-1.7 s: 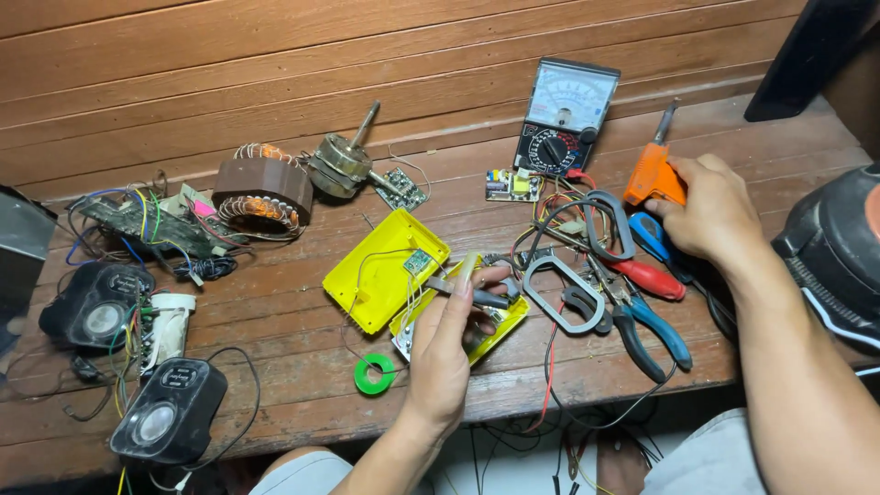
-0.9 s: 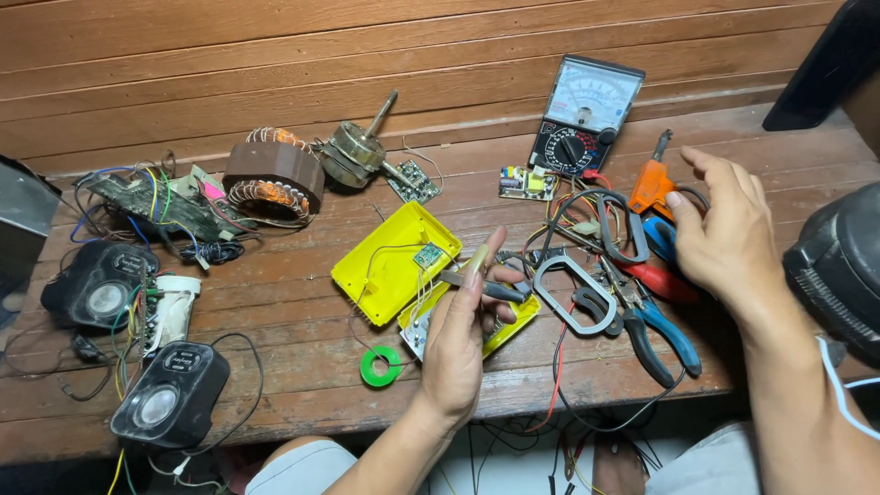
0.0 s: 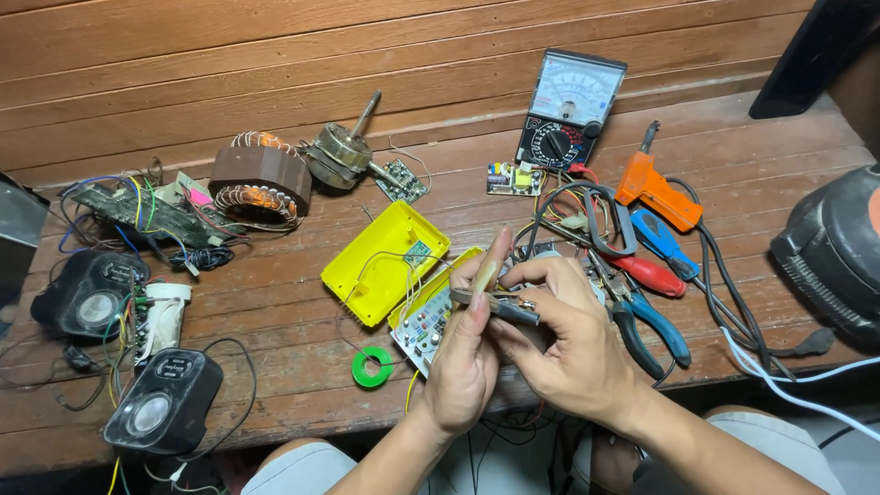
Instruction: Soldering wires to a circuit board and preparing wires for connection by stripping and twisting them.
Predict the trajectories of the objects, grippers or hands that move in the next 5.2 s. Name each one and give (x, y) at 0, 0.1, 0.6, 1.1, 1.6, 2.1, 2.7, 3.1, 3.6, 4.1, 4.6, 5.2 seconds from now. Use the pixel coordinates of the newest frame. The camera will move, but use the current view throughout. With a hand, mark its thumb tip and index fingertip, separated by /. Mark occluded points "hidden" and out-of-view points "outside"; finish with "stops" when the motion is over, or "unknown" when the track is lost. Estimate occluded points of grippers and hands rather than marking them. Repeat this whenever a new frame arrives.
grey metal tweezers: (496, 305) (495, 307) (456, 289) (482, 290) (481, 288) (489, 292) (494, 275) stops
left hand: (475, 294)/(502, 241) (475, 295)/(504, 242) (440, 276)/(458, 234) (479, 283)/(486, 251) (473, 280)/(469, 263) (478, 282)/(493, 276) (542, 321)/(490, 243) (535, 316)/(491, 244) (531, 315)/(493, 244) (531, 320)/(493, 246) (531, 317)/(488, 241) (528, 312)/(485, 237)
right hand: (493, 323)/(497, 309) (494, 323)/(498, 313) (535, 300)/(522, 294) (544, 310)/(538, 304) (547, 311)/(542, 301) (557, 308)/(549, 296) (563, 297)/(560, 287) (558, 298)/(554, 293) (557, 300)/(549, 288) (550, 307)/(551, 300) (553, 305)/(548, 295) (551, 305)/(547, 294)

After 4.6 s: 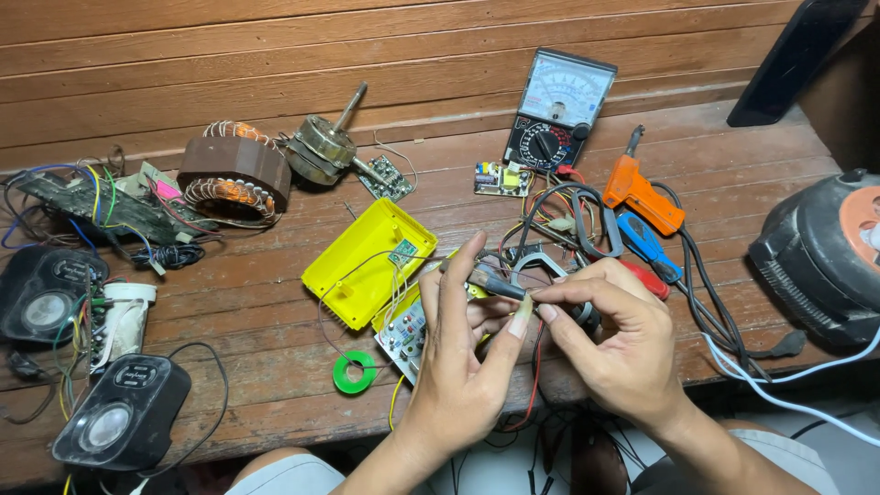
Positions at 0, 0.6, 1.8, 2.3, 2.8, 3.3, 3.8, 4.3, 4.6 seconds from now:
left hand: (523, 318)/(479, 240) (519, 313)/(475, 236) (517, 312)/(468, 235) (515, 312)/(465, 234) (516, 312)/(463, 233) (516, 312)/(466, 235) (517, 311)/(467, 235) (534, 320)/(442, 230) (535, 319)/(450, 233)
right hand: (544, 306)/(538, 296) (542, 307)/(538, 295) (541, 305)/(538, 297) (538, 307)/(538, 295) (538, 305)/(536, 297) (543, 303)/(541, 295) (543, 303)/(543, 298) (555, 292)/(556, 289) (553, 292)/(555, 290)

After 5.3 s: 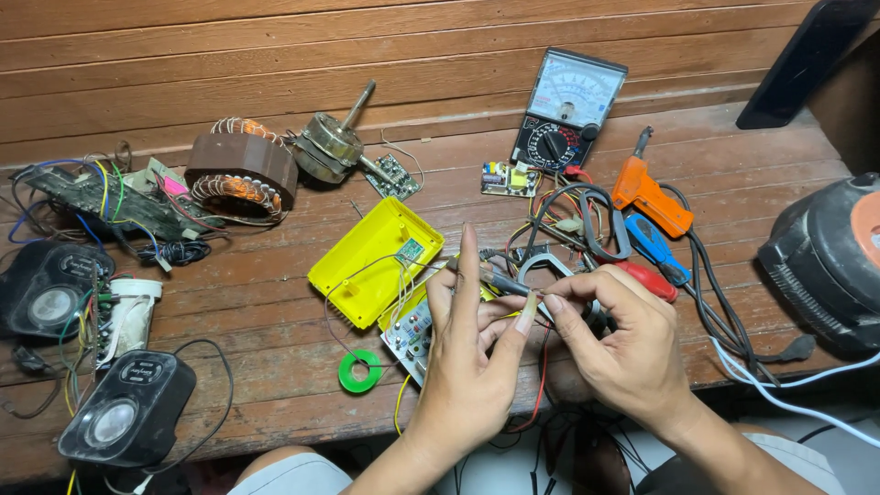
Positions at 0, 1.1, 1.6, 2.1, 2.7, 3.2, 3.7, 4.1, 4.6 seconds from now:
grey metal tweezers: (494, 278) (493, 282) (491, 282) (490, 281) (491, 281) (491, 281) (491, 279) (466, 268) (465, 275)
left hand: (527, 318)/(466, 234) (521, 318)/(464, 237) (521, 312)/(463, 235) (517, 311)/(459, 236) (518, 311)/(460, 237) (516, 310)/(458, 236) (525, 311)/(459, 234) (507, 298)/(430, 233) (507, 302)/(440, 235)
right hand: (553, 300)/(550, 295) (546, 307)/(541, 300) (548, 308)/(543, 303) (539, 311)/(537, 304) (538, 315)/(539, 295) (539, 317)/(539, 291) (549, 310)/(544, 296) (560, 304)/(562, 309) (547, 317)/(547, 317)

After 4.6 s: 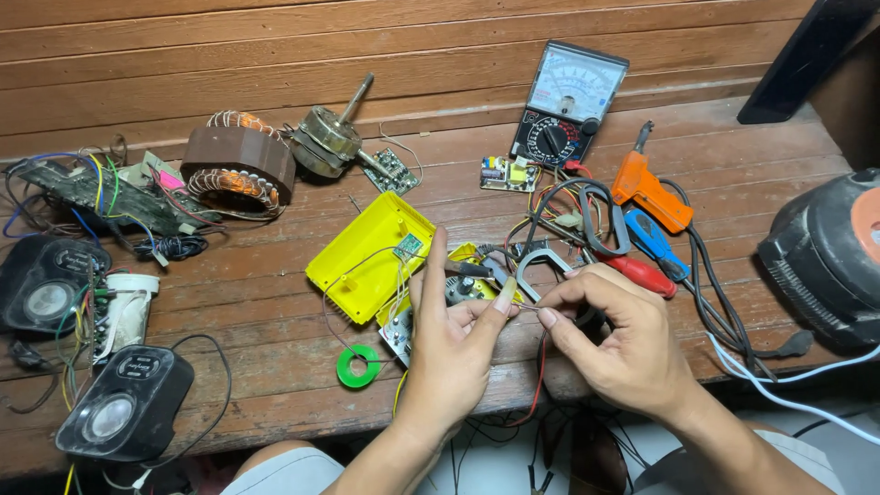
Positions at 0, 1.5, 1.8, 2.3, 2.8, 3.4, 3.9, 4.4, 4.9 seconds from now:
grey metal tweezers: (463, 269) (468, 275) (476, 271) (503, 278) (502, 278) (504, 280) stops
left hand: (505, 297)/(438, 230) (507, 301)/(456, 244) (516, 304)/(462, 234) (551, 324)/(475, 232) (540, 321)/(478, 235) (535, 316)/(482, 233) (538, 317)/(484, 230) (538, 318)/(493, 235) (534, 319)/(492, 235)
right hand: (545, 312)/(545, 312) (540, 323)/(534, 317) (563, 316)/(554, 302) (572, 306)/(564, 298) (558, 308)/(556, 303) (556, 316)/(556, 308) (558, 313)/(559, 305) stops

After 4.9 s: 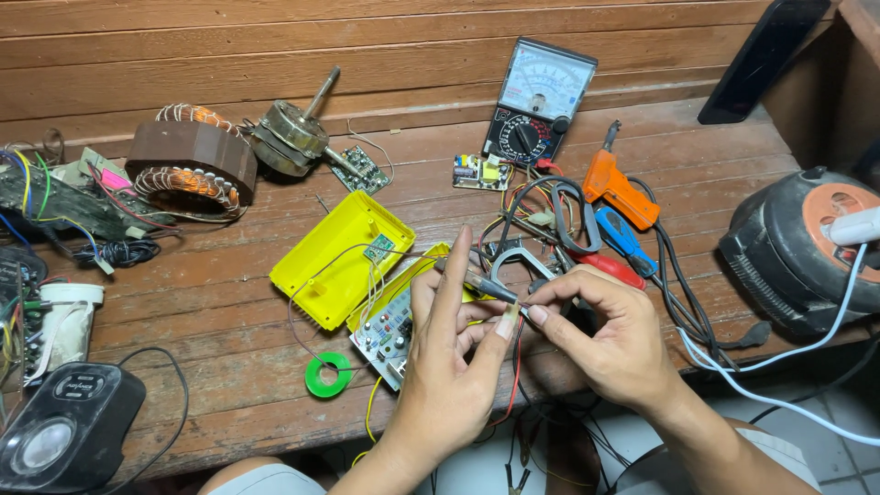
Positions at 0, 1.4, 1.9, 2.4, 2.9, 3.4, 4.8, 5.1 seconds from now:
orange soldering gun: (609, 183) (609, 183) (609, 183) (609, 183) (602, 175) (677, 162) (670, 345) (666, 346)
right hand: (535, 311)/(532, 306) (532, 310)/(532, 304) (543, 306)/(536, 294) (641, 198)/(646, 161) (602, 196)/(619, 168) (689, 197)/(683, 160) (630, 358)/(646, 347) (624, 360)/(643, 348)

